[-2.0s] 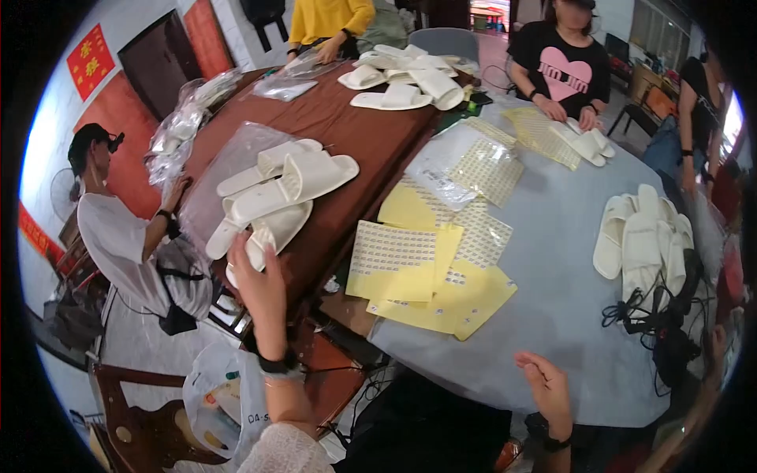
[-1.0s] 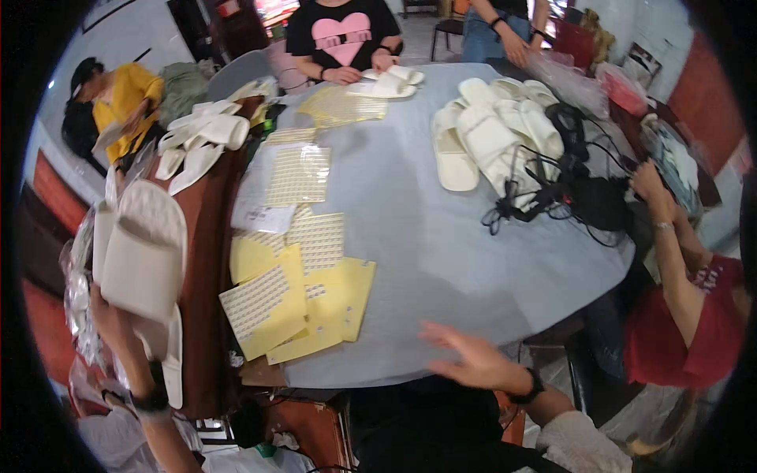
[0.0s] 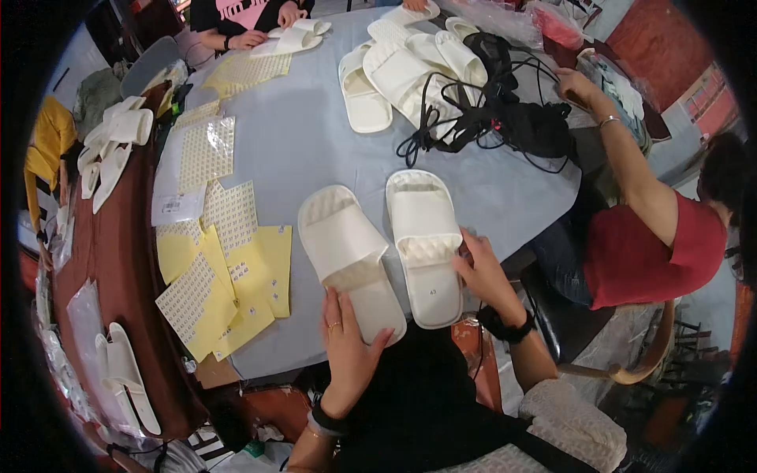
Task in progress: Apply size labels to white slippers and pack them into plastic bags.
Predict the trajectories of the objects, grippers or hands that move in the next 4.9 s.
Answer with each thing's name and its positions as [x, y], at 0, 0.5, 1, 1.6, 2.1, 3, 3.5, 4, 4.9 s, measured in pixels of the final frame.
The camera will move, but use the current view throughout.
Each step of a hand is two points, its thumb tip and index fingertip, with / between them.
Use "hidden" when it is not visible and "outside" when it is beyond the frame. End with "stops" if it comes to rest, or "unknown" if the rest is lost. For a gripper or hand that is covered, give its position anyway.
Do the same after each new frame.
white slipper: [425, 247] [406, 225] stops
white slipper: [350, 263] [339, 245] [339, 238] stops
left hand: [385, 330]/[343, 293] [378, 306]/[334, 272] [325, 350]/[313, 331] [265, 339]/[220, 332] [255, 323]/[220, 321] [248, 328]/[218, 320] [249, 332]/[217, 320] [244, 328]/[215, 318] [245, 326]/[219, 321]
right hand: [455, 257]/[458, 228] [441, 217]/[434, 204] [422, 278]/[413, 260] [281, 347]/[264, 335] [214, 304]/[210, 305] [211, 311]/[207, 305] [209, 309]/[207, 306] [205, 304]/[204, 303] [206, 311]/[206, 306]

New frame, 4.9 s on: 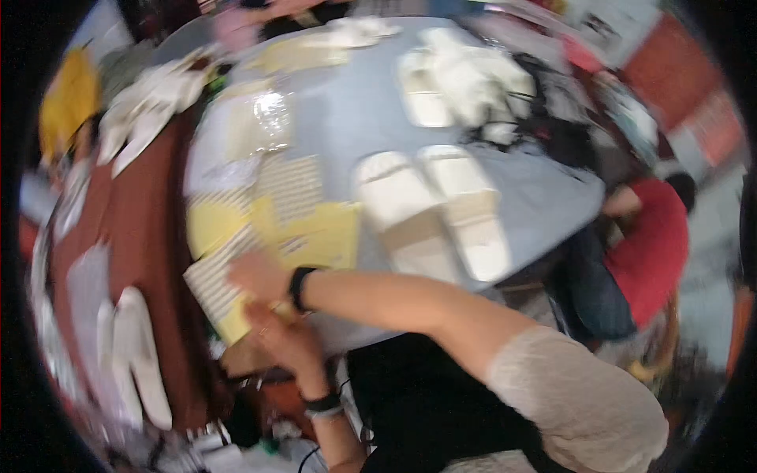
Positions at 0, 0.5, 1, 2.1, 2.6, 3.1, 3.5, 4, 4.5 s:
white slipper: [466, 210] [466, 210] [466, 210] [466, 210] [466, 210] [466, 210] [466, 210] [453, 186] [561, 26]
white slipper: [405, 219] [405, 219] [405, 219] [406, 210] [408, 217] [411, 225] [411, 225] [407, 217] [511, 29]
small size label: hidden hidden [279, 265] hidden hidden hidden [424, 270] [422, 264] hidden
left hand: [287, 309]/[256, 301] [277, 311]/[248, 301] [290, 302]/[252, 297] [437, 308]/[427, 269] [419, 307]/[415, 272] [388, 294]/[383, 280] [397, 292]/[395, 280] [397, 293]/[388, 276] [409, 285]/[397, 265]
right hand: [240, 290]/[239, 285] [229, 280]/[229, 281] [305, 303]/[300, 285] [433, 270]/[431, 267] [428, 291]/[424, 274] [428, 293]/[424, 272] [465, 254]/[461, 235] [413, 238]/[422, 205] [520, 40]/[518, 28]

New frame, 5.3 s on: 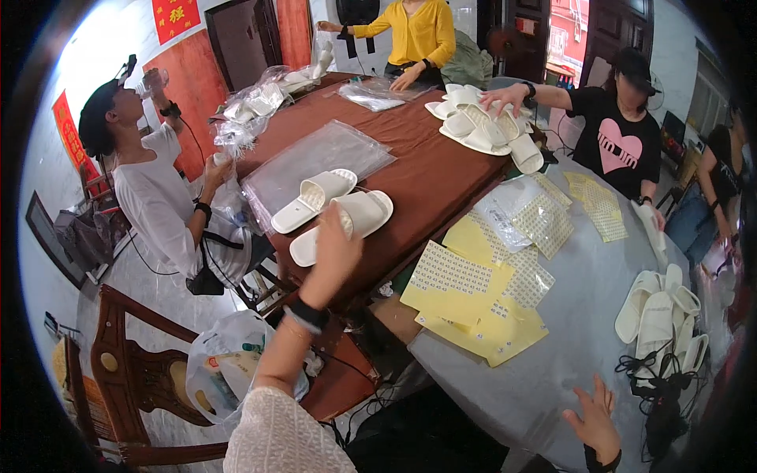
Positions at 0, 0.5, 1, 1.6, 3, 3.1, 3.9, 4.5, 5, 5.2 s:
white slipper: [350, 223] [334, 218] [362, 205] [574, 406] [556, 370] stops
white slipper: [313, 199] [324, 177] [372, 168] [576, 362] [586, 381] stops
left hand: [357, 235]/[340, 207] [325, 209]/[331, 201] [325, 170]/[328, 171] [552, 396]/[560, 374] [364, 332]/[361, 322] [231, 300]/[229, 296] [270, 395]/[269, 396] [270, 381]/[266, 381] [297, 360]/[299, 359] [271, 360]/[277, 357]
right hand: [565, 418]/[579, 395] [556, 422]/[572, 395] [508, 451]/[529, 423] [548, 443]/[586, 426] [557, 411]/[554, 403] [553, 401]/[548, 390] [550, 376]/[543, 371] [543, 370]/[536, 367] [532, 383]/[524, 383] [525, 387]/[516, 386]

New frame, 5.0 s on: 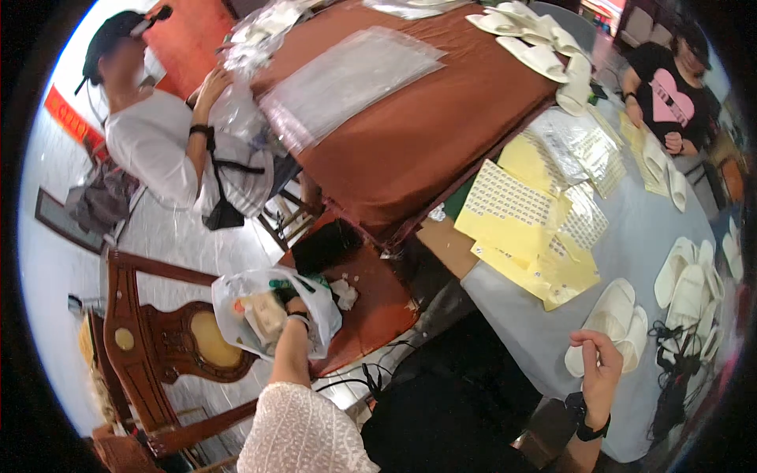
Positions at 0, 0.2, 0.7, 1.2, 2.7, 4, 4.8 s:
black thermos bottle: hidden [269, 301] [235, 317] [460, 370] [526, 401] [643, 380] [701, 398]
round thermos lid: hidden hidden [192, 307] [441, 346] [595, 417] [658, 410] [661, 408]
left hand: [323, 291]/[325, 289] [295, 292]/[301, 288] [243, 310]/[220, 305] [487, 428]/[504, 353] [532, 410]/[556, 371] [629, 365]/[674, 330] unknown
right hand: [589, 340]/[580, 338] [581, 344]/[573, 341] [578, 343]/[570, 338] [588, 438]/[595, 386] [552, 464]/[595, 424] [655, 417]/[667, 402] [659, 412]/[670, 397]

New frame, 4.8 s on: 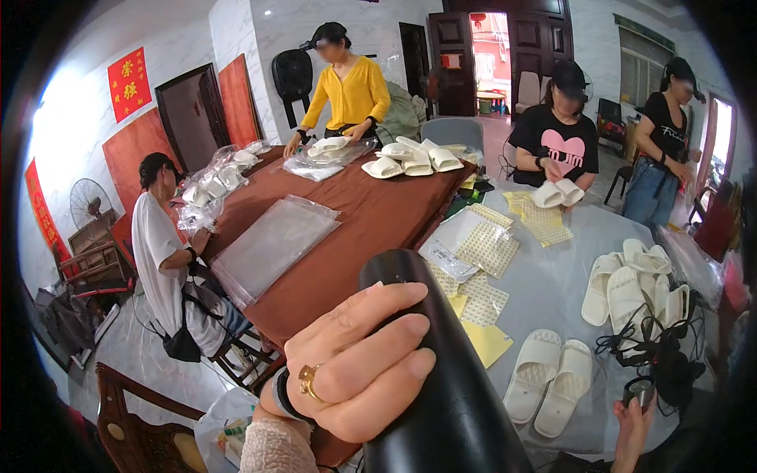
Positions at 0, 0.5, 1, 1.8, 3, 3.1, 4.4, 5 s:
black thermos bottle: [435, 372] [446, 369] [470, 427] [480, 442] [469, 410] stops
round thermos lid: [640, 393] [637, 394] [632, 397] [596, 415] [538, 394] stops
left hand: [417, 350]/[424, 350] [422, 350]/[437, 352] [459, 410]/[477, 362] [481, 461]/[483, 407] [477, 428]/[470, 389] [476, 428]/[470, 388] [474, 429]/[467, 389] [473, 434]/[467, 393]
right hand: [636, 398]/[646, 379] [633, 401]/[643, 381] [629, 403]/[640, 388] [597, 423]/[602, 409] [544, 399]/[531, 396] [542, 400]/[530, 397] [545, 404]/[537, 397] [537, 418]/[535, 399]

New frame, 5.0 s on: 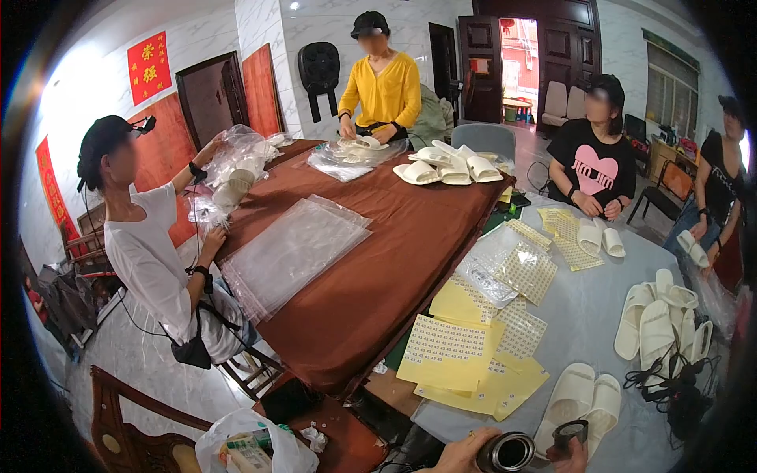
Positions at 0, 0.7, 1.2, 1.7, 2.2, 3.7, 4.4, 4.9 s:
black thermos bottle: [505, 453] [506, 454] [506, 454] [491, 446] [479, 449] [515, 431] [507, 466] outside
round thermos lid: [570, 434] [570, 435] [569, 436] [577, 438] [584, 443] [585, 447] [586, 451] [577, 457]
left hand: [503, 472]/[504, 432] outside/[504, 434] outside/[504, 435] [485, 429]/[477, 392] [481, 443]/[473, 413] [503, 427]/[495, 443] [503, 465]/[514, 424] outside/[524, 455]
right hand: [563, 454]/[564, 435] [573, 439]/[565, 435] [573, 440]/[563, 437] [578, 444]/[571, 437] [591, 450]/[584, 438] [593, 459]/[585, 452] [590, 460]/[587, 447] [575, 466]/[580, 447]

